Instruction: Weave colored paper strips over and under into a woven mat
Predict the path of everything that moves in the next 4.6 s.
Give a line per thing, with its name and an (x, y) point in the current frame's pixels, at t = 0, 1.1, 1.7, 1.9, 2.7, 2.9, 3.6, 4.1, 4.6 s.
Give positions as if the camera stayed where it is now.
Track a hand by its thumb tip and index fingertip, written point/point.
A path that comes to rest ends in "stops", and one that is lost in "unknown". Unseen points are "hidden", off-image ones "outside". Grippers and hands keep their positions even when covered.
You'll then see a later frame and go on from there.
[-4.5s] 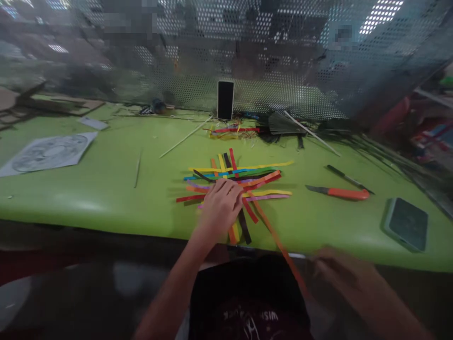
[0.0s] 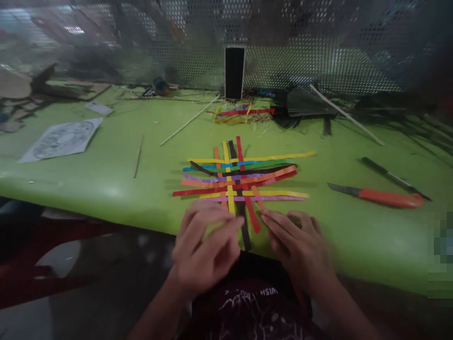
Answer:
long orange paper strip: (263, 210) (289, 264) (287, 262) (289, 264) (278, 248) (276, 235) stops
left hand: (235, 216)/(244, 211) (246, 199)/(252, 194) (247, 200)/(252, 195) (247, 200)/(252, 195) (249, 201)/(254, 192) (249, 200)/(255, 192) (249, 200)/(255, 191) (250, 199)/(254, 190) (247, 193)/(256, 182)
right hand: (274, 229)/(262, 216) (264, 214)/(253, 201) (266, 209)/(255, 196) (268, 208)/(260, 194) (266, 213)/(260, 200) (275, 231)/(265, 217) (276, 227)/(261, 211) (270, 229)/(261, 212) (277, 232)/(265, 221)

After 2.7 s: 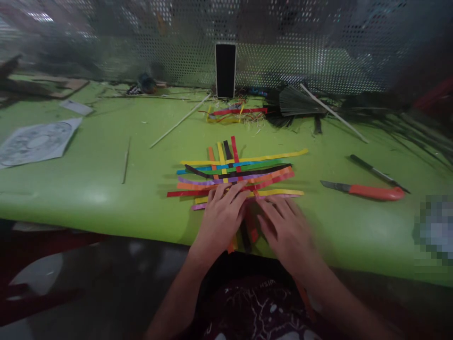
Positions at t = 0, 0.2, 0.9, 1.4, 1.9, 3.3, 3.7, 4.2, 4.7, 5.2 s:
long orange paper strip: (276, 247) (273, 235) (271, 234) (271, 236) (270, 236) (270, 240) (270, 246) (269, 242) (268, 241) (267, 237)
left hand: (245, 202)/(250, 192) (245, 201)/(250, 193) (246, 201)/(250, 192) (246, 200)/(250, 190) (243, 194)/(252, 182) (244, 195)/(254, 183) stops
right hand: (263, 214)/(257, 201) (272, 230)/(262, 217) (273, 226)/(258, 211) (267, 229)/(257, 213) (274, 231)/(262, 221) (270, 236)/(261, 219) (270, 245)/(262, 226) (260, 241)/(260, 219) (259, 240)/(261, 217) (258, 237)/(258, 216)

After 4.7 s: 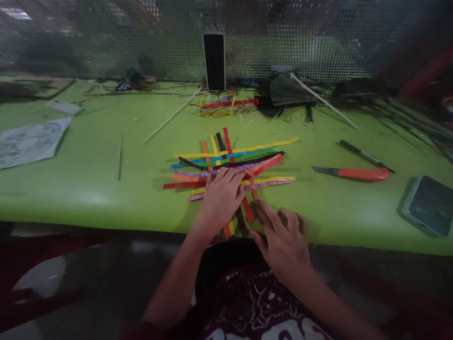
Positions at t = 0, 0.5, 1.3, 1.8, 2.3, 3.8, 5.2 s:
long orange paper strip: (263, 225) (263, 222) (263, 221) (264, 218) (268, 228) (264, 230) (259, 233)
right hand: (255, 224)/(256, 204) (253, 222)/(253, 203) (265, 218)/(254, 206) (266, 216)/(251, 201) (263, 214)/(253, 207) (247, 171)/(242, 179) (338, 242)/(329, 231)

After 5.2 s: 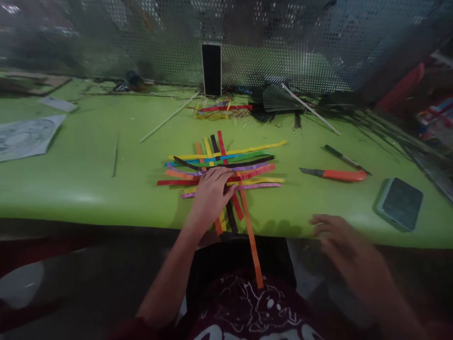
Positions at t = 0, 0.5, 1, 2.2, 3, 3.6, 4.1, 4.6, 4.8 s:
long orange paper strip: (250, 230) (250, 230) (255, 215) (253, 212) (253, 213) (254, 212) (252, 210) stops
left hand: (234, 184)/(236, 174) (234, 183)/(238, 173) (235, 183)/(239, 171) (235, 183)/(238, 171) (236, 183)/(239, 171) (235, 183)/(238, 170) (232, 178)/(236, 168) (234, 174)/(233, 161) (234, 174)/(233, 160)
right hand: (320, 234)/(313, 225) (253, 236)/(253, 215) (264, 224)/(249, 210) (259, 225)/(244, 209) (261, 222)/(246, 210) (251, 222)/(239, 206) (253, 222)/(241, 206) (253, 216)/(240, 201) (251, 215)/(240, 200)

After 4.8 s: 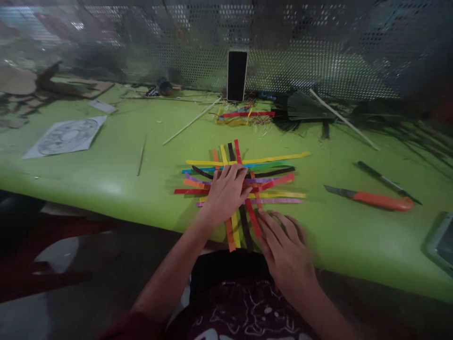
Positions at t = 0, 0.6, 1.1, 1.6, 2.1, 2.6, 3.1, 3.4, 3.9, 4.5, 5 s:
left hand: (250, 185)/(249, 170) (257, 182)/(250, 168) (254, 182)/(250, 167) (255, 181)/(250, 166) (255, 181)/(251, 169) (255, 180)/(251, 168) (256, 180)/(252, 169) (253, 179)/(251, 170) (249, 175)/(253, 168) stops
right hand: (264, 233)/(253, 215) (268, 235)/(254, 213) (270, 229)/(254, 210) (273, 232)/(261, 219) (271, 241)/(264, 223) (264, 240)/(262, 220) (266, 247)/(266, 221) (260, 242)/(263, 216) (265, 248)/(267, 223) (262, 248)/(267, 222) (263, 245)/(264, 220)

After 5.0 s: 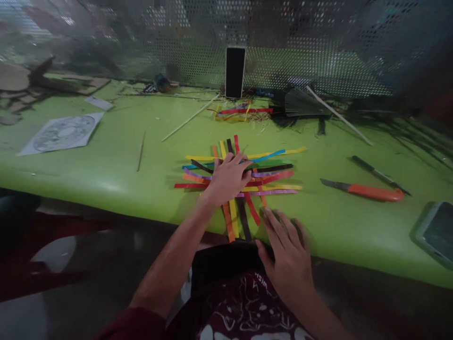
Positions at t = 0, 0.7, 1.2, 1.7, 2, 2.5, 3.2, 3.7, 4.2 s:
right hand: (262, 235)/(262, 212) (261, 234)/(261, 208) (266, 235)/(260, 215) (261, 160)/(262, 165) (263, 165)/(259, 166) (262, 166)/(255, 164) (259, 164)/(254, 164) stops

